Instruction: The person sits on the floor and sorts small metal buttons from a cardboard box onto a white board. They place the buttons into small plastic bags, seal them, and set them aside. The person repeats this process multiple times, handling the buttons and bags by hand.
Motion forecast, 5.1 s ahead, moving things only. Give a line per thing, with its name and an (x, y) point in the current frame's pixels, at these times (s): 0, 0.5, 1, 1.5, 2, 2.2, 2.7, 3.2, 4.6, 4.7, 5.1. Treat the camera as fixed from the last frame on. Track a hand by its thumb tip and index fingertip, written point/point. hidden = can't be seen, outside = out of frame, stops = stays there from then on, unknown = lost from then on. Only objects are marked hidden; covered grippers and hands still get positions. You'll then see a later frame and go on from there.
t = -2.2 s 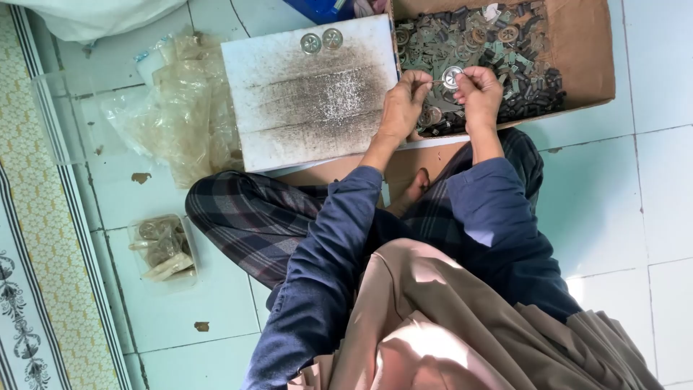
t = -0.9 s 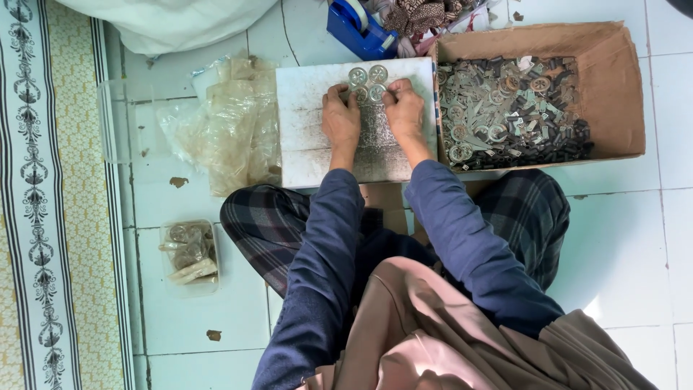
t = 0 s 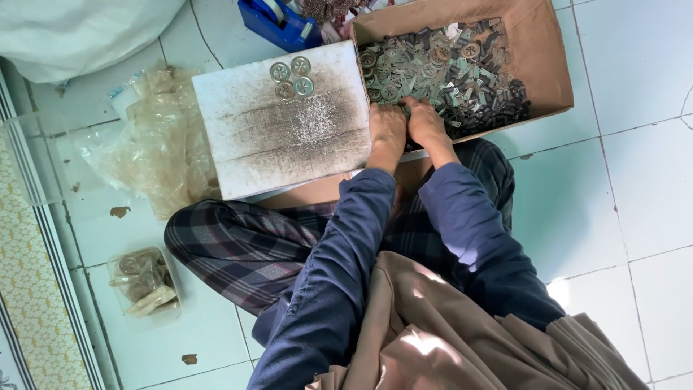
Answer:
round metal button: hidden hidden (385, 89) (295, 110) (288, 107) stops
round metal button: hidden hidden (403, 89) (313, 107) (307, 106) stops
round metal button: hidden hidden hidden hidden hidden hidden hidden hidden (350, 117) (356, 116) (314, 127)
round metal button: hidden hidden hidden hidden hidden hidden hidden hidden (397, 95) (405, 94) (434, 90)
left hand: (396, 121)/(395, 117) (396, 113)/(400, 115) (379, 94)/(377, 91) (285, 112)/(279, 109) (284, 113)/(272, 107) (281, 104)/(271, 96) (402, 131)/(403, 130) (398, 122)/(400, 120) (344, 122)/(339, 112) (349, 121)/(345, 112) (306, 127)/(302, 122)
right hand: (417, 118)/(401, 99) (418, 107)/(409, 96) (409, 92)/(410, 88) (318, 105)/(319, 101) (311, 102)/(316, 98) (328, 100)/(327, 97) (422, 127)/(412, 116) (422, 124)/(415, 119) (393, 106)/(390, 98) (399, 107)/(398, 100) (318, 124)/(319, 118)

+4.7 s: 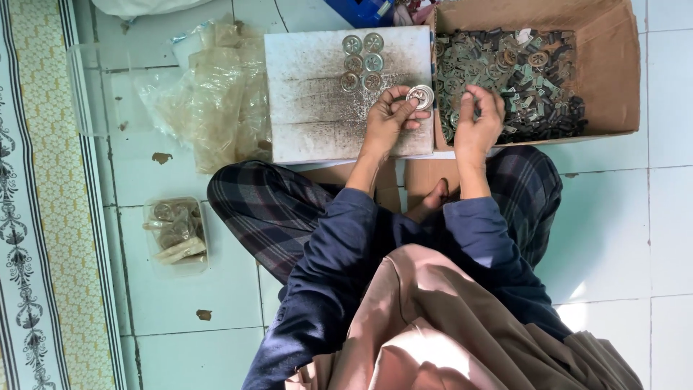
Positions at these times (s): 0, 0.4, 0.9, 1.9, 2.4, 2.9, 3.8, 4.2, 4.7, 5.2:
round metal button: hidden (370, 101) (350, 97) stops
round metal button: (420, 97) (374, 101) (373, 95) (368, 91) stops
round metal button: hidden hidden hidden hidden hidden (460, 84) (348, 109) (347, 109) (351, 114) (351, 114)
round metal button: (463, 88) (494, 89) (494, 89) (494, 89) (487, 88) (486, 89) (367, 105) (365, 103) (369, 110) (369, 110)
left hand: (414, 101)/(410, 92) (367, 100)/(363, 95) (345, 94)/(341, 90) (456, 119)/(460, 112) (461, 103)/(458, 104) (456, 85)/(457, 81) (348, 111)/(342, 101) (341, 110)/(340, 103) (230, 125)/(208, 113) (212, 122)/(210, 119)
right hand: (469, 95)/(471, 87) (382, 98)/(383, 92) (381, 93)/(382, 88) (508, 88)/(506, 83) (488, 90)/(486, 83) (493, 89)/(494, 83) (370, 106)/(372, 96) (367, 104)/(364, 97) (234, 111)/(227, 113) (238, 110)/(227, 108)

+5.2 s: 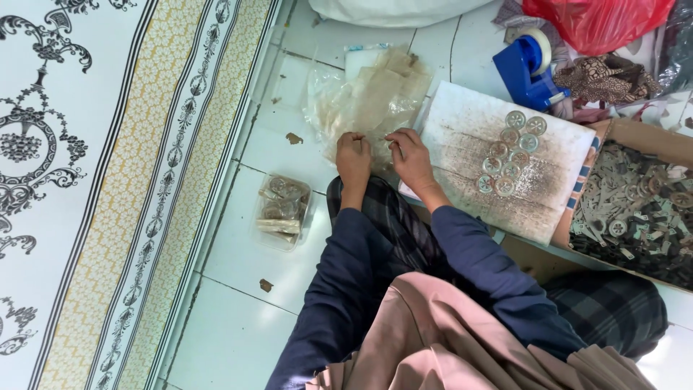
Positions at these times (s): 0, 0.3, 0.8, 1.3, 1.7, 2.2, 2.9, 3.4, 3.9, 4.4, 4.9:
round metal button: (515, 119) (515, 119) (515, 119) (515, 119) (515, 119) (515, 119) (512, 124) (510, 128) (505, 166) hidden hidden
small clear plastic bag: (370, 121) (373, 109) (435, 190) (450, 209) (474, 241) (464, 236) (482, 195) (483, 180) (473, 184) (492, 178) (500, 206)
left hand: (361, 139)/(360, 135) (365, 144)/(366, 140) (387, 177)/(393, 176) (436, 203)/(448, 199) (464, 230)/(474, 234) (491, 213)/(488, 181) (468, 173)/(477, 156) (476, 151)/(479, 140) (488, 150)/(490, 145) (452, 165)/(481, 167) (471, 188)/(507, 180)
right hand: (393, 141)/(386, 136) (423, 138)/(416, 127) (467, 206)/(474, 182) (494, 242)/(487, 221) (519, 240)/(516, 233) (486, 231)/(496, 223) (504, 126)/(522, 121) (510, 130)/(519, 127) (506, 170)/(516, 164) (554, 138)/(559, 131) (528, 133)/(543, 127)

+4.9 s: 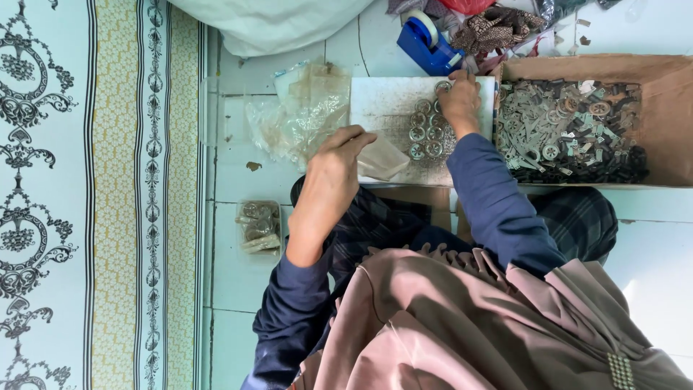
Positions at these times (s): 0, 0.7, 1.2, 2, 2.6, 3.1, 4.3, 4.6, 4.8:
round metal button: (443, 89) (428, 86) hidden hidden hidden hidden hidden hidden hidden
round metal button: (423, 106) (423, 106) (423, 106) (423, 106) (423, 106) (423, 106) (417, 116) (422, 105) (391, 125)
small clear plastic bag: (381, 157) (392, 143) (384, 142) (381, 145) (381, 147) (388, 147) (390, 146) (389, 141) (388, 139)
left hand: (350, 150)/(377, 135) (361, 138)/(378, 121) (353, 141)/(373, 122) (352, 146)/(366, 124) (352, 148)/(366, 123) (359, 145)/(380, 122) (360, 142)/(380, 127) (360, 131)/(381, 118) (367, 121)/(382, 109)
right hand: (440, 90)/(451, 81) (433, 86)/(441, 69) (423, 87)/(422, 79) (445, 116)/(422, 92) (433, 119)/(423, 96) (431, 109)/(428, 99) (413, 115)/(422, 111) (431, 107)/(437, 105) (395, 127)/(405, 116)

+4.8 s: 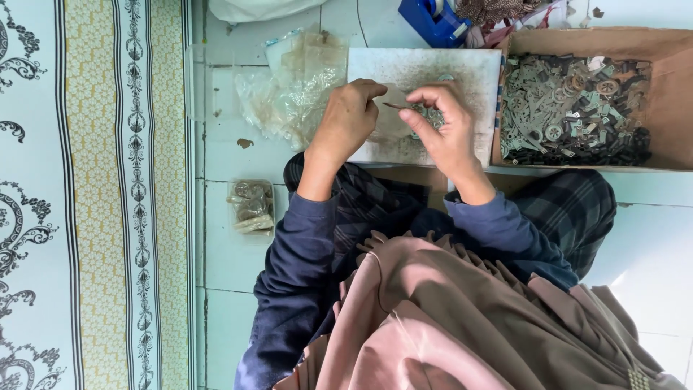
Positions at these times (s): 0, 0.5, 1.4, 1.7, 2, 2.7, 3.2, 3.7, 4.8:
round metal button: (415, 130) (415, 130) (415, 130) (415, 130) (415, 130) (415, 130) (415, 130) (415, 130) (437, 100)
round metal button: (433, 127) (433, 127) (433, 127) (433, 127) (433, 127) (433, 127) (437, 124) (441, 103) hidden
small clear plastic bag: (390, 121) (390, 129) (400, 118) (391, 122) (400, 121) (392, 109) (395, 106) (402, 101) (405, 109)
left hand: (368, 101)/(385, 88) (362, 120)/(378, 107) (366, 119)/(386, 98) (367, 112)/(380, 96) (371, 117)/(387, 95) (360, 110)/(376, 84) (367, 110)/(380, 86) (372, 108)/(387, 85) (378, 103)/(394, 73)
right hand: (398, 109)/(409, 96) (439, 88)/(452, 76) (438, 79)/(437, 72) (420, 113)/(422, 101) (429, 105)/(434, 101) (438, 79)/(441, 73) (432, 131)/(446, 124) (450, 103)/(455, 99) (445, 103)/(447, 97)

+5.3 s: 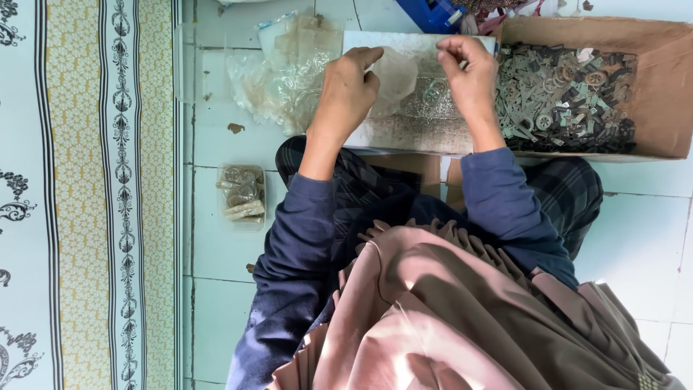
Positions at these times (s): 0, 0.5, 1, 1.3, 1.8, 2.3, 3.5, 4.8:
round metal button: hidden hidden hidden hidden (439, 90) (449, 67) hidden hidden
round metal button: hidden (436, 97) (434, 67) hidden hidden hidden hidden hidden
small clear plastic bag: (393, 82) (391, 80) (401, 78) (400, 75) (401, 68) (404, 73) (401, 77) (415, 149)
left hand: (364, 77)/(380, 49) (366, 79)/(381, 52) (371, 79)/(388, 51) (371, 72)/(390, 45) (374, 68)/(387, 42) (376, 74)/(390, 50) (346, 87)/(348, 66) (416, 137)/(422, 107)
right hand: (440, 52)/(439, 47) (433, 107)/(435, 88) (441, 66)/(450, 60) (437, 46)/(438, 39) (435, 96)/(441, 80) (456, 70)/(461, 60) (407, 79)/(404, 77) (433, 132)/(425, 119)

